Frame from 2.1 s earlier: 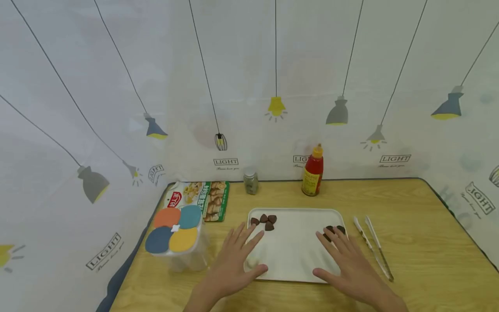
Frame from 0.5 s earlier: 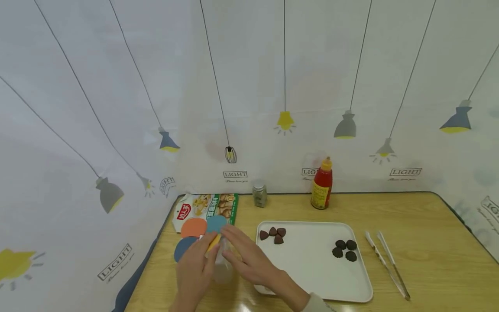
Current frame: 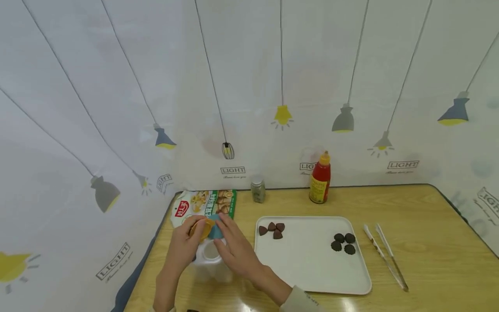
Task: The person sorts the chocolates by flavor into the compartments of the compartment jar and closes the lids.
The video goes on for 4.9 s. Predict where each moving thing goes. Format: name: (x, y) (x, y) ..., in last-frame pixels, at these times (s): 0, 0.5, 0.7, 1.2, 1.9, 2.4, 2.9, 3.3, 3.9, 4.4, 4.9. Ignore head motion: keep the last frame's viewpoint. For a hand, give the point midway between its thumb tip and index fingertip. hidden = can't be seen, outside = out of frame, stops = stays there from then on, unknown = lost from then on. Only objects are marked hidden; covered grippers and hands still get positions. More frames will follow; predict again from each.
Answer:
white-tipped metal tongs: (387, 256) (387, 256) (387, 256) (383, 248) (388, 254) (378, 262) (376, 264) (378, 262) (363, 258) (344, 252) (291, 244)
round dark chocolate: (350, 250) (350, 250) (350, 250) (350, 250) (350, 250) (350, 250) (347, 249) (348, 245) (331, 237) (312, 231) (259, 226)
right hand: (219, 226) (229, 237) (263, 233) (376, 245) (392, 260) (382, 266) (384, 269) (387, 268) (371, 261) (349, 255) (300, 248)

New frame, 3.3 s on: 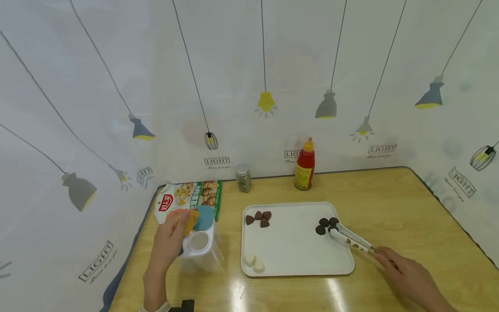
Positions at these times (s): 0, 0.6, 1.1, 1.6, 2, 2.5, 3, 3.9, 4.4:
white-tipped metal tongs: (360, 244) (347, 241) (329, 237) (277, 233) (235, 238) (231, 240) (229, 240) stops
round dark chocolate: (332, 230) (316, 224) (298, 218) (245, 217) (201, 232) (199, 233) (198, 233) (196, 238) hidden
right hand: (368, 249) (354, 243) (334, 240) (287, 236) (252, 242) (247, 241) stops

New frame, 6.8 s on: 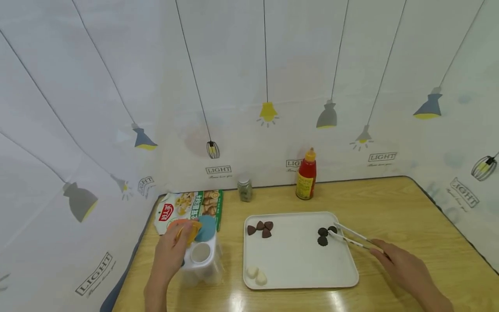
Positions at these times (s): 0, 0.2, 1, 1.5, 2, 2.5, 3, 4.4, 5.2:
white-tipped metal tongs: (359, 240) (356, 240) (354, 236) (355, 237) (356, 237) (344, 236) (330, 242) (245, 248) (228, 255)
round dark chocolate: (332, 231) (332, 231) (330, 228) (331, 226) (331, 224) (320, 223) hidden hidden (196, 252)
right hand: (364, 243) (360, 241) (358, 237) (360, 239) (360, 239) (352, 240) (336, 245) (259, 250) (241, 255)

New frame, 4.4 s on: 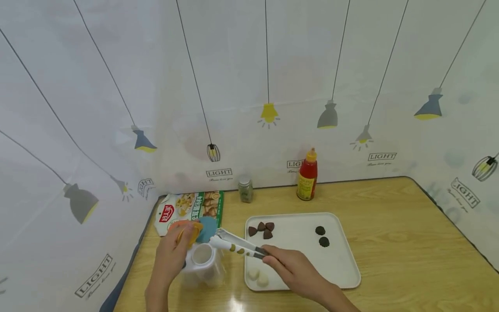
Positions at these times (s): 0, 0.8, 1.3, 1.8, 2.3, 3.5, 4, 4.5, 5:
white-tipped metal tongs: (247, 248) (230, 256) (230, 257) (229, 256) (229, 256) (340, 251) (350, 252) stops
right hand: (261, 250) (243, 255) (242, 255) (242, 254) (244, 255) (340, 251) (356, 254) stops

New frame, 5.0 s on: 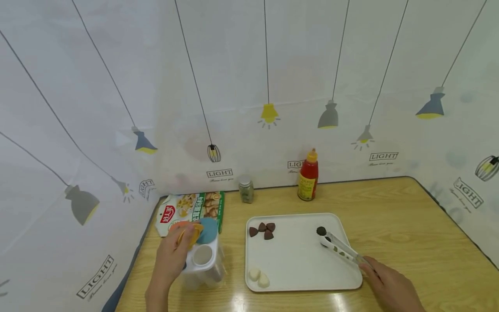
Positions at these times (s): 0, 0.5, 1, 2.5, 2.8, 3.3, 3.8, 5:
white-tipped metal tongs: (352, 253) (351, 251) (347, 249) (235, 253) (230, 256) (230, 257) (285, 245) (345, 244)
round dark chocolate: (327, 240) (327, 239) (321, 234) (202, 248) (200, 248) hidden hidden hidden
right hand: (356, 256) (357, 256) (352, 256) (248, 260) (243, 262) (246, 259) (293, 251) (346, 247)

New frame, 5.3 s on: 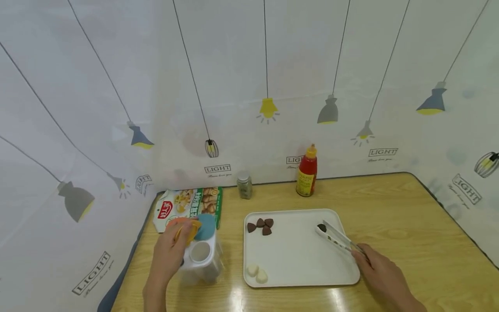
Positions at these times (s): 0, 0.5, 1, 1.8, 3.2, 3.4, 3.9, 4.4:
white-tipped metal tongs: (345, 243) (346, 244) (347, 243) (308, 266) (300, 277) (302, 276) (300, 262) (271, 247)
round dark chocolate: (322, 228) (324, 229) (317, 232) (280, 263) (270, 269) (272, 267) (272, 249) (241, 233)
right hand: (348, 246) (350, 249) (351, 248) (315, 265) (306, 273) (309, 271) (308, 260) (282, 250)

